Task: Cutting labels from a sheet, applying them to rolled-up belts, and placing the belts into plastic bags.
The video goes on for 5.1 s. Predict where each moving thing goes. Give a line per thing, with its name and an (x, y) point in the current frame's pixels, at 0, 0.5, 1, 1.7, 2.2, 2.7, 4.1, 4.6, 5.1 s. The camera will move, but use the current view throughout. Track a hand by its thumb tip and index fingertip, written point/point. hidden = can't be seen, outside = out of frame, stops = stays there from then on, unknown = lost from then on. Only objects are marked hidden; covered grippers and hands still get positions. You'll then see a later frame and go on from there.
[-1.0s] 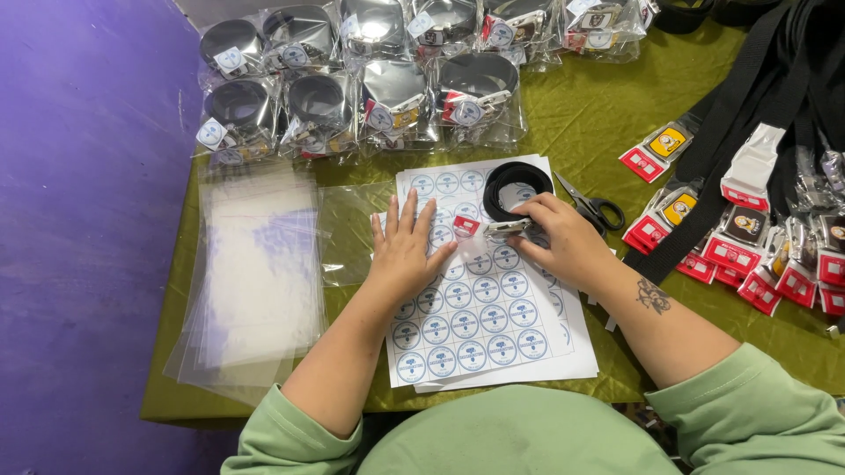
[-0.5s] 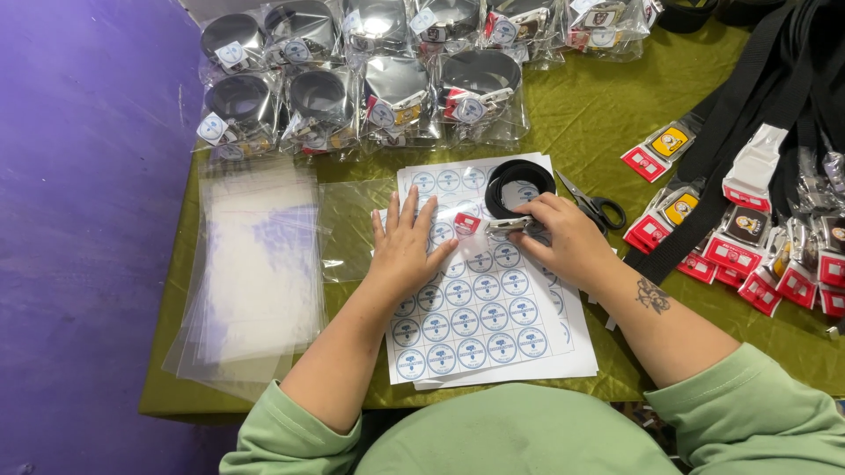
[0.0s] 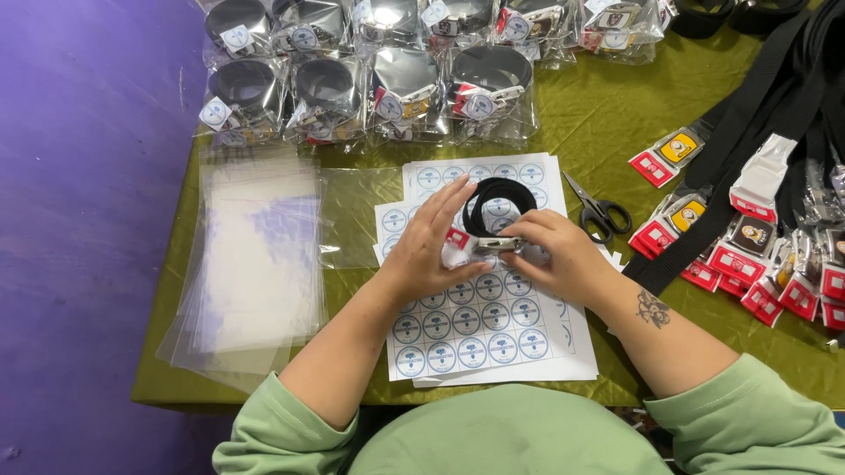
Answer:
left hand: (494, 267)/(479, 185) (484, 261)/(482, 221) (482, 254)/(482, 233) (481, 249)/(459, 192) (478, 249)/(460, 208) (474, 253)/(470, 220) (495, 255)/(481, 205) (442, 230)/(449, 191) (438, 220)/(439, 192)
right hand: (500, 253)/(499, 234) (497, 267)/(495, 230) (496, 258)/(493, 236) (510, 248)/(511, 211) (510, 246)/(510, 217) (511, 243)/(513, 224) (508, 243)/(513, 228) (513, 245)/(517, 225) (510, 247)/(510, 220)

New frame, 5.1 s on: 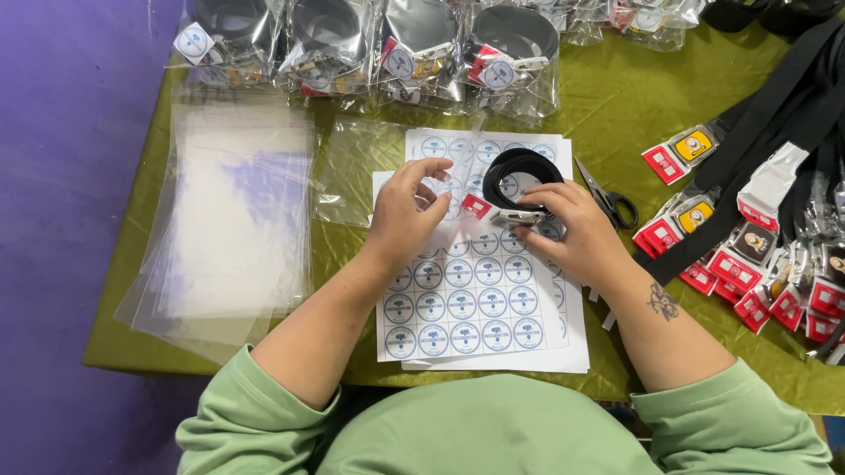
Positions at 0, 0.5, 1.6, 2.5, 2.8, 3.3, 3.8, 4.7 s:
rolled black belt with silver buckle and red tag: (518, 186) (525, 183) (563, 150) stops
clear plastic bag: (396, 178) (394, 181) (408, 190) (482, 203) (483, 203) (486, 197) (479, 185) (376, 96)
left hand: (444, 196)/(449, 165) (433, 195)/(447, 158) (478, 216)/(480, 222) (477, 211)/(488, 209) (447, 198)/(479, 195) (450, 203)/(468, 204) (458, 217)/(466, 213) (431, 169)/(456, 143)
right hand: (516, 231)/(520, 203) (522, 222)/(530, 204) (545, 192)/(565, 186) stops

